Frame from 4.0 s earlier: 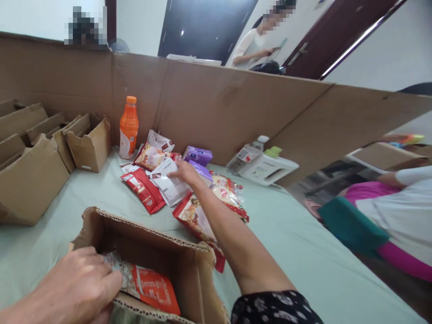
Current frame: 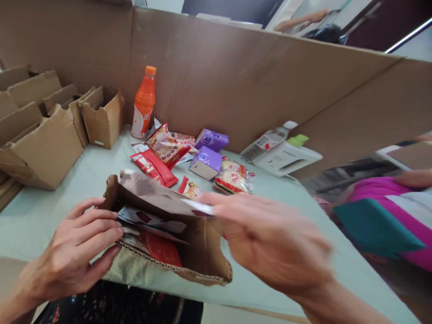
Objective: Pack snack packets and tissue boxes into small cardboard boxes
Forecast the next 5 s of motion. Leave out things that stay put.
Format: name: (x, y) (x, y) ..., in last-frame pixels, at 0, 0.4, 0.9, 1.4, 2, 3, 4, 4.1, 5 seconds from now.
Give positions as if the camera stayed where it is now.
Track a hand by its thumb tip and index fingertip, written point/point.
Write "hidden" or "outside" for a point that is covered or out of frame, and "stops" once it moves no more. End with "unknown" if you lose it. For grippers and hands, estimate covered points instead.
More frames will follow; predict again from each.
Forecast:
small cardboard box: (169, 232) (162, 230) (159, 224) (161, 222) (160, 227) (156, 224) (214, 292) (287, 323) (335, 182)
white snack pouches: hidden (144, 221) (152, 225) (152, 225) hidden hidden hidden hidden hidden
left hand: (113, 237)/(126, 238) (113, 234)/(125, 239) (100, 231)/(98, 203) (108, 231)/(117, 211) (116, 211)/(120, 193) (122, 211)/(129, 202) unknown

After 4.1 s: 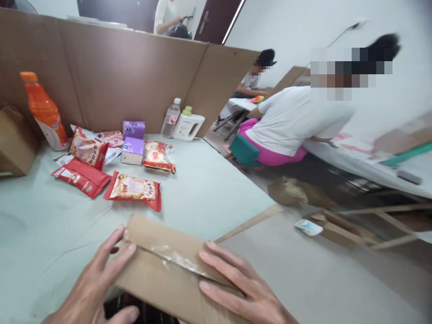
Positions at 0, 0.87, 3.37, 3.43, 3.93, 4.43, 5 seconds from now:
small cardboard box: (175, 274) (208, 143) (207, 148) stops
small cardboard box: (15, 141) (15, 141) (75, 242) (80, 241) (79, 234) (22, 255) (22, 255)
purple tissue pack: (133, 150) (133, 150) (133, 150) (133, 150) (133, 156) (141, 145) (65, 209)
right hand: outside/(200, 285) (218, 143)/(226, 134) (146, 176)/(145, 171) (141, 170)/(142, 163) (122, 148)/(127, 143) (146, 132)/(139, 137) (54, 229)/(81, 134)

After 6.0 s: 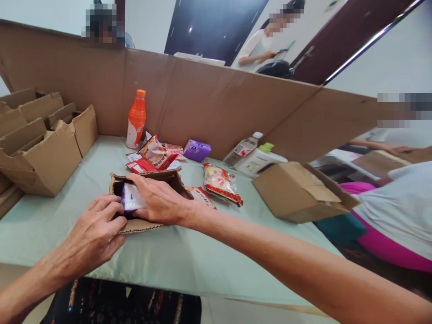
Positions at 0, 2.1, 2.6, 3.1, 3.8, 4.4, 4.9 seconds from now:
small cardboard box: (150, 203) (162, 208) (159, 210) (158, 209) (152, 203) (152, 202) (128, 216)
purple tissue pack: (133, 198) (145, 196) (140, 200) (140, 200) (140, 200) hidden hidden
purple tissue pack: (197, 150) hidden (177, 190) (162, 209) (164, 198) hidden hidden
left hand: (122, 225)/(126, 228) (113, 230)/(141, 211) (119, 230)/(124, 225) (114, 227)/(120, 227) (122, 209)/(120, 187) (121, 213)/(132, 194) unknown

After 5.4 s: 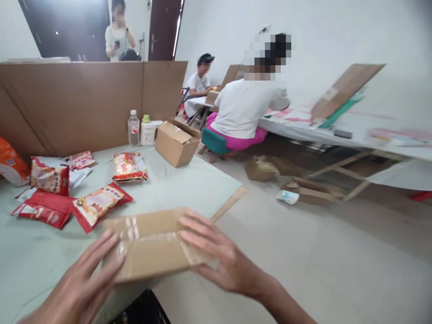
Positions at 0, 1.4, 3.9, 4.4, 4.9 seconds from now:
small cardboard box: (154, 243) (195, 182) stops
small cardboard box: outside outside (49, 293) (51, 292) (74, 293)
red and cream snack bag: (101, 205) (98, 211) (59, 241) stops
rice cracker bag: (130, 167) (127, 174) hidden outside outside
left hand: (101, 275)/(123, 256) (100, 224)/(100, 211) outside outside outside
right hand: (190, 260)/(180, 234) (134, 179)/(137, 171) unknown

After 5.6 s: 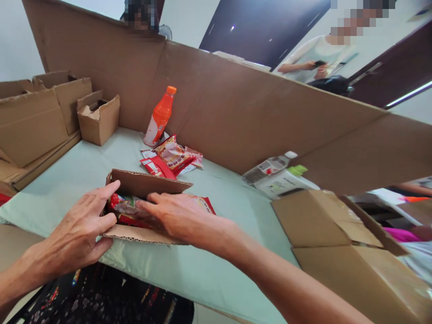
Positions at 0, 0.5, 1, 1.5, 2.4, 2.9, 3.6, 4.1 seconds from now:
small cardboard box: (145, 209) (151, 209) (153, 211) (152, 206) (146, 208) (112, 225) (343, 318) (304, 207)
rice cracker bag: (134, 211) (141, 214) (149, 212) (149, 212) hidden hidden hidden hidden
left hand: (104, 226)/(107, 231) (104, 224)/(107, 230) (107, 222)/(114, 227) (110, 225)/(128, 209) (112, 214)/(126, 199) unknown
right hand: (159, 213)/(140, 205) (156, 213)/(135, 205) (161, 208)/(135, 200) (182, 215)/(166, 213) (169, 249)/(162, 202) (140, 268)/(134, 228) outside (306, 218)/(321, 207)

